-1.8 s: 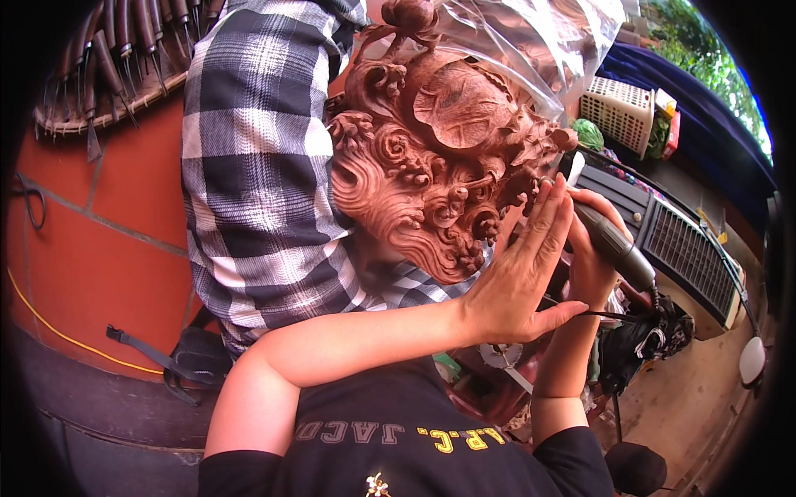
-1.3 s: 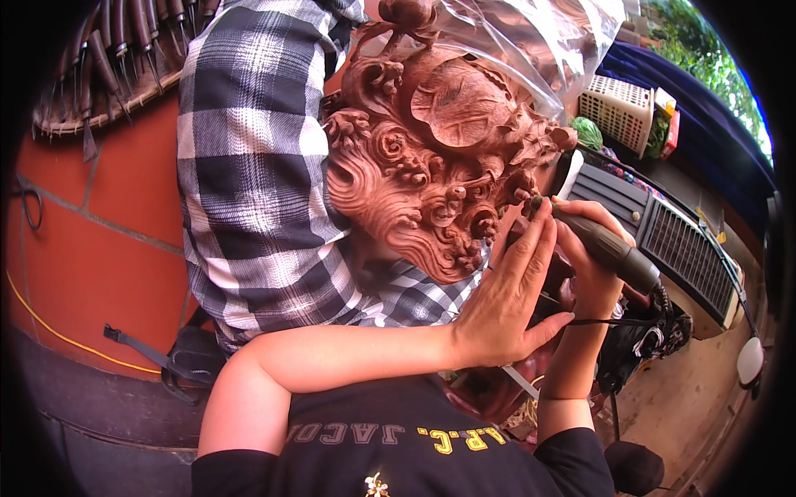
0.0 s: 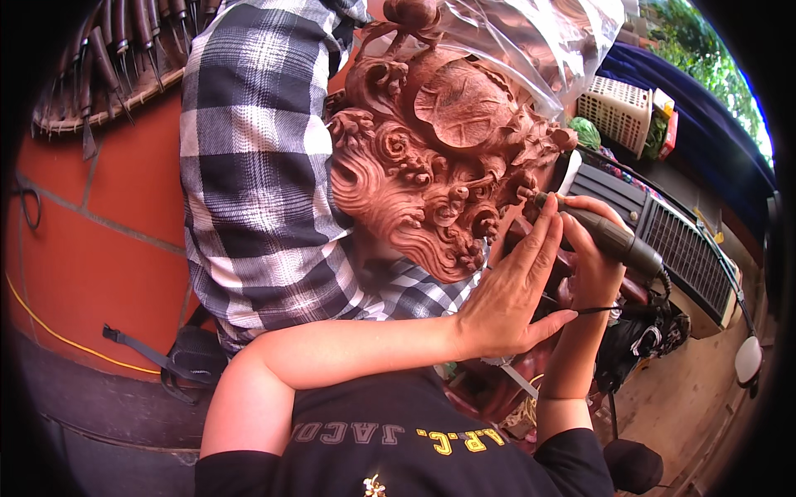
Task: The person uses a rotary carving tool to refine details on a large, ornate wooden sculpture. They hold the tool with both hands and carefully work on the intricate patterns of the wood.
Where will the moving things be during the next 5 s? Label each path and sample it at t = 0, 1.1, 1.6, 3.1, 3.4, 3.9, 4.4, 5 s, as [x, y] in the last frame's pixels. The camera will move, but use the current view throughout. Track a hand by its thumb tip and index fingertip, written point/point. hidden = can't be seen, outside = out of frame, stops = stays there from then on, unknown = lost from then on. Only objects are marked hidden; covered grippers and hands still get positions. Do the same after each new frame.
gray-green corded rotary carving tool: [599, 232] [613, 202] [614, 199] [598, 180] [617, 180] [620, 187] [613, 198] [614, 211]
right hand: [562, 216]/[567, 198] [562, 203]/[563, 183] [563, 200]/[564, 178] [547, 210]/[544, 189] [565, 195]/[566, 177] [578, 193]/[575, 175] [582, 198]/[577, 181] [583, 205]/[581, 187]

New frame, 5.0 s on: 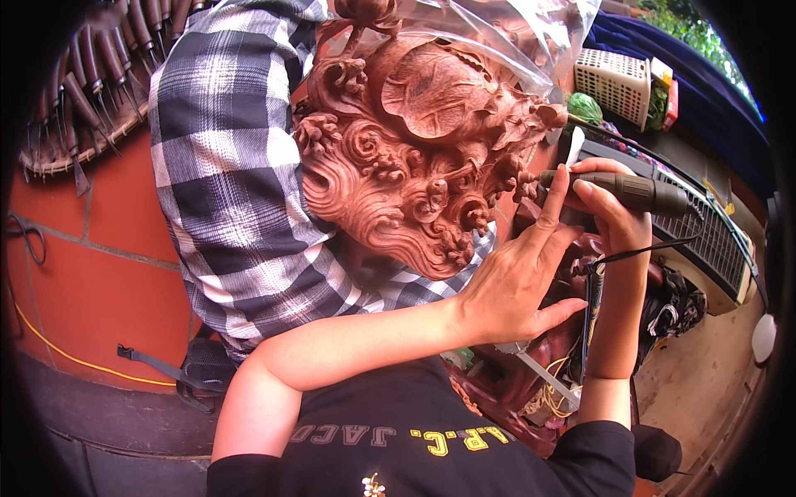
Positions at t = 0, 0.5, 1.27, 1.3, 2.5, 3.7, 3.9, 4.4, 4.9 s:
gray-green corded rotary carving tool: [614, 190] [607, 169] [607, 187] [608, 188] [603, 206] [600, 193] [599, 205] [576, 198] [568, 206]
left hand: [576, 306]/[575, 229] [576, 287]/[570, 207] [575, 301]/[572, 212] [574, 302]/[570, 211] [577, 318]/[563, 229] [573, 295]/[553, 200] [568, 304]/[556, 206] [554, 293]/[545, 203] [540, 301]/[535, 210]
right hand: [581, 185]/[577, 166] [573, 167]/[565, 146] [566, 183]/[562, 161] [563, 184]/[562, 163] [548, 195]/[552, 173] [553, 177]/[557, 161] [554, 190]/[559, 171] [547, 186]/[544, 167] [541, 197]/[535, 178]

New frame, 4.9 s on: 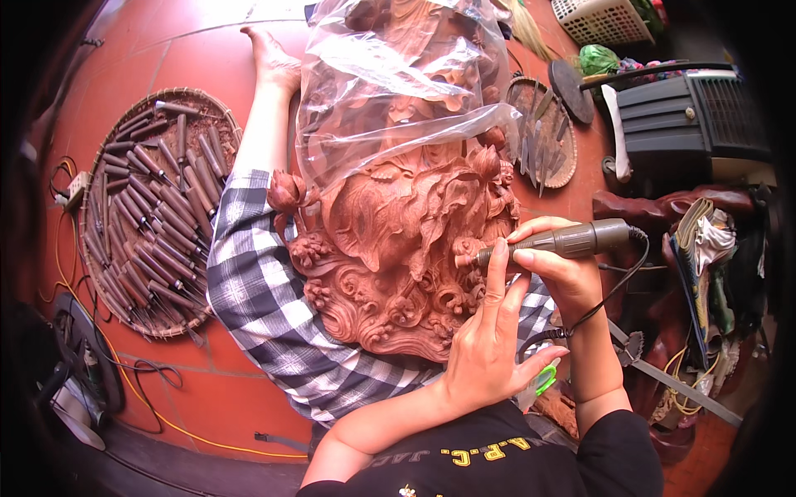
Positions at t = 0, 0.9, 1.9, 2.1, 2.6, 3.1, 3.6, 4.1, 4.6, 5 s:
gray-green corded rotary carving tool: [558, 242] [508, 342] [410, 305] [407, 297] [419, 284] [390, 285] [389, 293] [397, 300] [388, 334] [553, 327]
left hand: [562, 351]/[519, 268] [443, 303]/[474, 263] [435, 279]/[417, 254] [429, 277]/[411, 245] [436, 281]/[423, 231] [423, 278]/[405, 247] [440, 282]/[416, 260] [445, 285]/[424, 266] [446, 301]/[415, 287] [511, 295]/[522, 258]
right hand: [517, 255]/[511, 233] [466, 317]/[477, 287] [355, 389]/[374, 374] [348, 370]/[374, 360] [369, 343]/[400, 327] [323, 342]/[348, 330] [306, 354]/[330, 337] [321, 366]/[341, 352] [331, 400]/[324, 384] [502, 321]/[530, 286]

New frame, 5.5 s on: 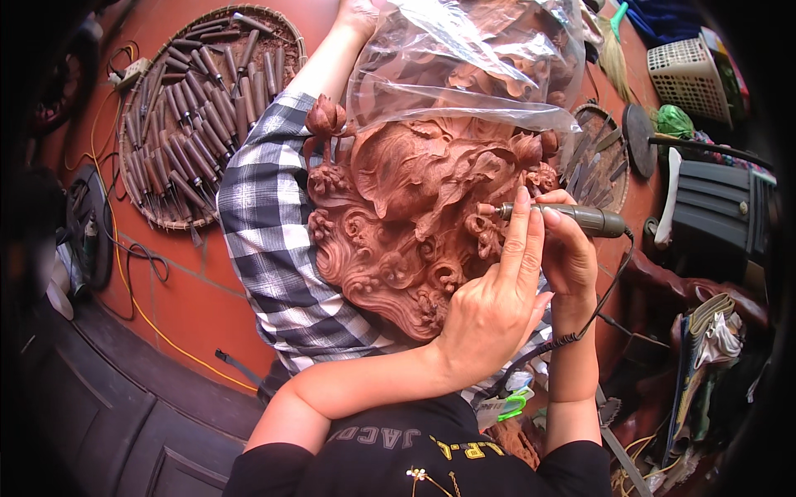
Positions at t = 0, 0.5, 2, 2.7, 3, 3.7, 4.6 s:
gray-green corded rotary carving tool: [565, 219] [555, 215] [583, 215] [611, 250] [581, 319] [558, 299] [543, 340]
left hand: [538, 299]/[532, 211] [529, 303]/[521, 219] [539, 322]/[514, 233] [544, 342]/[536, 261] [532, 362]/[526, 285] [509, 339]/[525, 261] [495, 348]/[503, 263]
right hand: [547, 214]/[539, 197] [541, 216]/[530, 198] [525, 231]/[534, 203] [550, 262]/[558, 233] [529, 308]/[549, 274] [527, 288]/[536, 263] [503, 297]/[522, 271]

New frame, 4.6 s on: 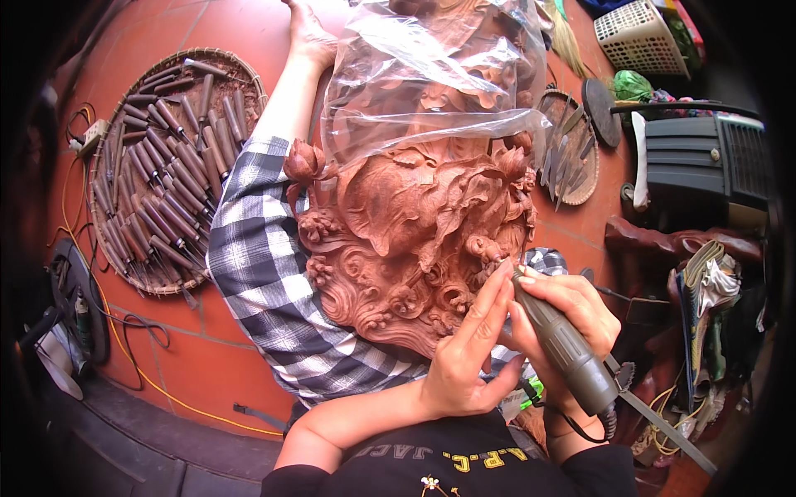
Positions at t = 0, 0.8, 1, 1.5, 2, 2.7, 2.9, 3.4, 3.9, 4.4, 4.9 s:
gray-green corded rotary carving tool: [557, 338] [525, 358] [521, 360] [529, 361] [554, 312] [550, 301] [537, 322] [524, 350] [548, 320] [546, 326] [535, 355]
left hand: [513, 353]/[508, 277] [482, 329]/[494, 289] [479, 327]/[493, 289] [482, 328]/[497, 283] [505, 332]/[518, 276] [503, 321]/[522, 270] [495, 324]/[514, 279] [473, 316]/[501, 292] [488, 293]/[514, 260] [490, 310]/[518, 274] [470, 330]/[504, 304]
right hand: [513, 308]/[528, 282] [492, 320]/[501, 293] [489, 325]/[501, 294] [494, 319]/[510, 288] [510, 305]/[521, 278] [518, 297]/[522, 273] [497, 310]/[513, 284] [482, 325]/[509, 306] [505, 299]/[523, 272] [503, 314]/[523, 288] [487, 346]/[515, 323]

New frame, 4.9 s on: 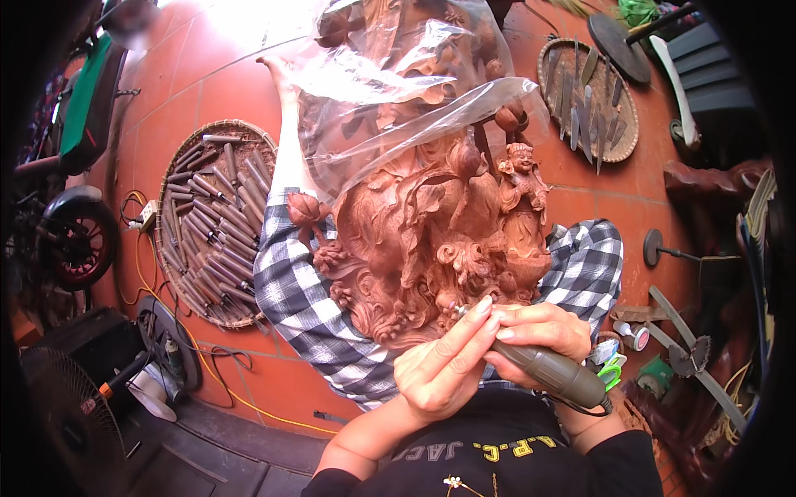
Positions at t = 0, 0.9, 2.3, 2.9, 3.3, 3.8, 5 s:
gray-green corded rotary carving tool: [537, 362] [336, 280] [340, 236] [346, 275] [348, 247] [352, 301] [416, 380]
left hand: [474, 335]/[492, 309] [402, 273]/[388, 247] [389, 236]/[371, 212] [415, 273]/[400, 247] [423, 252]/[406, 217] [422, 281]/[408, 253] [426, 300]/[412, 277]
right hand: [482, 353]/[501, 330] [249, 342]/[268, 289] [260, 248]/[299, 213] [268, 295]/[296, 258] [260, 286]/[292, 232] [270, 341]/[298, 292] [365, 440]/[388, 409]

